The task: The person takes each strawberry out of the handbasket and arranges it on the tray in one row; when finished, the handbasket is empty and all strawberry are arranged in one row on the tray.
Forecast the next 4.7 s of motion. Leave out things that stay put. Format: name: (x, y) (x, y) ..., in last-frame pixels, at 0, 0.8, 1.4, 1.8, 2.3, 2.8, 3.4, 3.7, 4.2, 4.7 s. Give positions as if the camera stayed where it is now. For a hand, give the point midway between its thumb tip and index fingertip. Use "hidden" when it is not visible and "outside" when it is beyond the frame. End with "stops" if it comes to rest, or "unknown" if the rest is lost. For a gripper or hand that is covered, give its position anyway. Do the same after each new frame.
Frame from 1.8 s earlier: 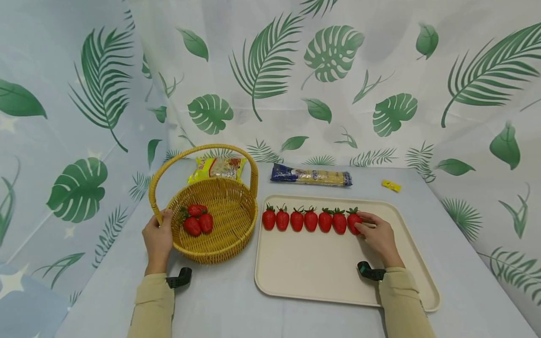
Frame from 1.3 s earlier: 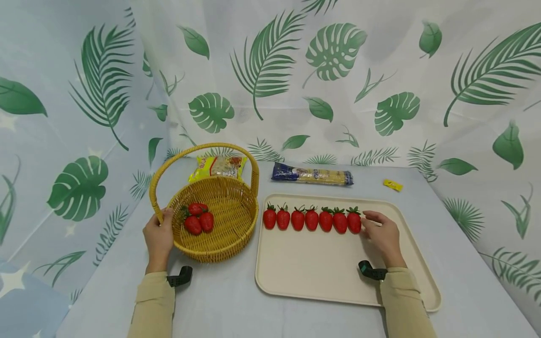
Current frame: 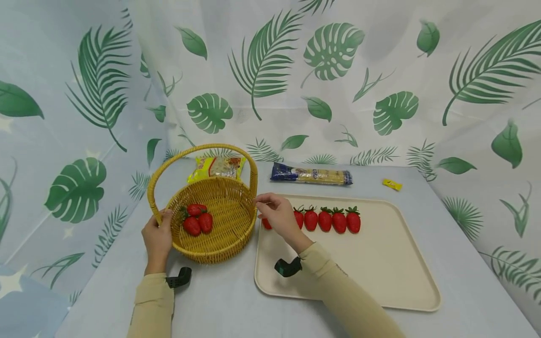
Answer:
red strawberry: (205, 223) (205, 223) (205, 223) (203, 232) (204, 235) (208, 232) (223, 221) (243, 220) (281, 220) (321, 223)
right hand: (265, 202) (222, 210) (214, 219) (211, 229) (212, 235) (214, 231) (227, 218) (247, 215) (287, 216) (328, 217)

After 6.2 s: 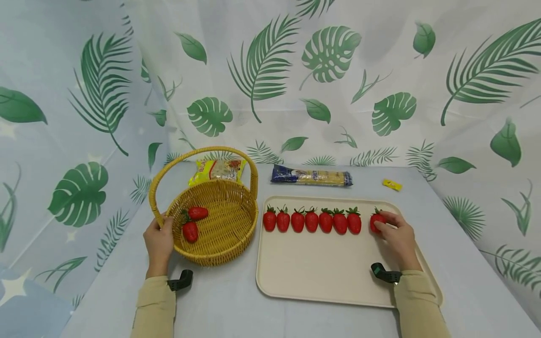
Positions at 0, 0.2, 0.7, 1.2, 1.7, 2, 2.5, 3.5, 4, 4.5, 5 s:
right hand: (386, 215) (384, 216) (381, 217) (382, 216) (384, 206) (360, 203) (301, 198) (224, 213) (210, 216) (204, 224) (197, 232)

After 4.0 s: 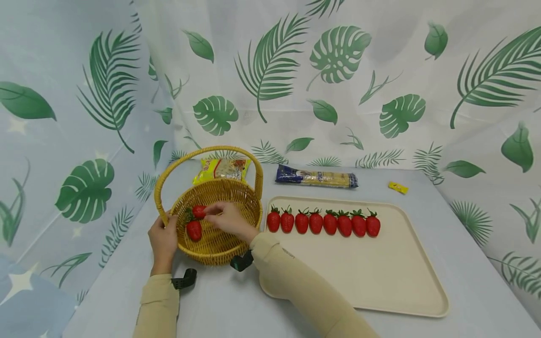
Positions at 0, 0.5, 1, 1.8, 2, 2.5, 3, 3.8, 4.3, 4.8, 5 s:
red strawberry: (194, 230) (194, 230) (190, 234) (192, 242) (194, 241) (210, 230) (242, 218) (304, 219) (345, 217) (369, 216) (380, 217)
right hand: (215, 215) (208, 223) (201, 231) (198, 245) (200, 242) (214, 230) (247, 216) (310, 213) (351, 209) (377, 208) (388, 209)

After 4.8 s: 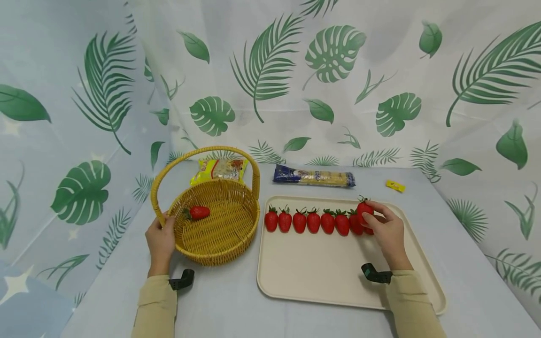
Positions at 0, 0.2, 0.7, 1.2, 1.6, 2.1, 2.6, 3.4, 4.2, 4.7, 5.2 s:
red strawberry: (365, 214) (376, 215) (389, 220) (386, 225) stops
right hand: (373, 207) (385, 207) (397, 212) (395, 218) (395, 218) (404, 215) (377, 200) (287, 199) (231, 195) (219, 189) (213, 194)

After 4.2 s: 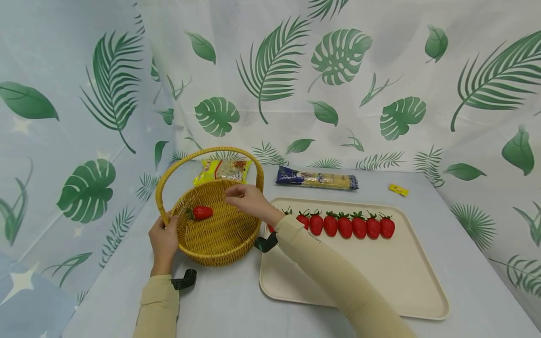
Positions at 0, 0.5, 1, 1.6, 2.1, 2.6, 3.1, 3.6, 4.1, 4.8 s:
red strawberry: (202, 213) (202, 213) (202, 213) (202, 213) (200, 226) (196, 234) (197, 245) (201, 240) (215, 228) (255, 219)
right hand: (234, 195) (223, 189) (216, 194) (211, 212) (208, 225) (204, 234) (204, 246) (206, 237) (220, 227) (260, 216)

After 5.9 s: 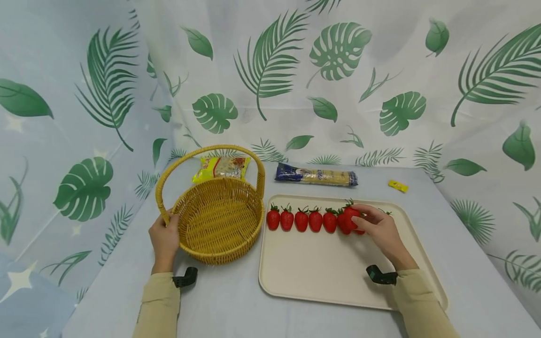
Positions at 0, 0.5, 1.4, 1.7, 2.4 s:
red strawberry: (352, 219) (385, 218) (404, 227) (401, 226) (401, 225)
right hand: (360, 212) (393, 211) (414, 218) (412, 220) unknown

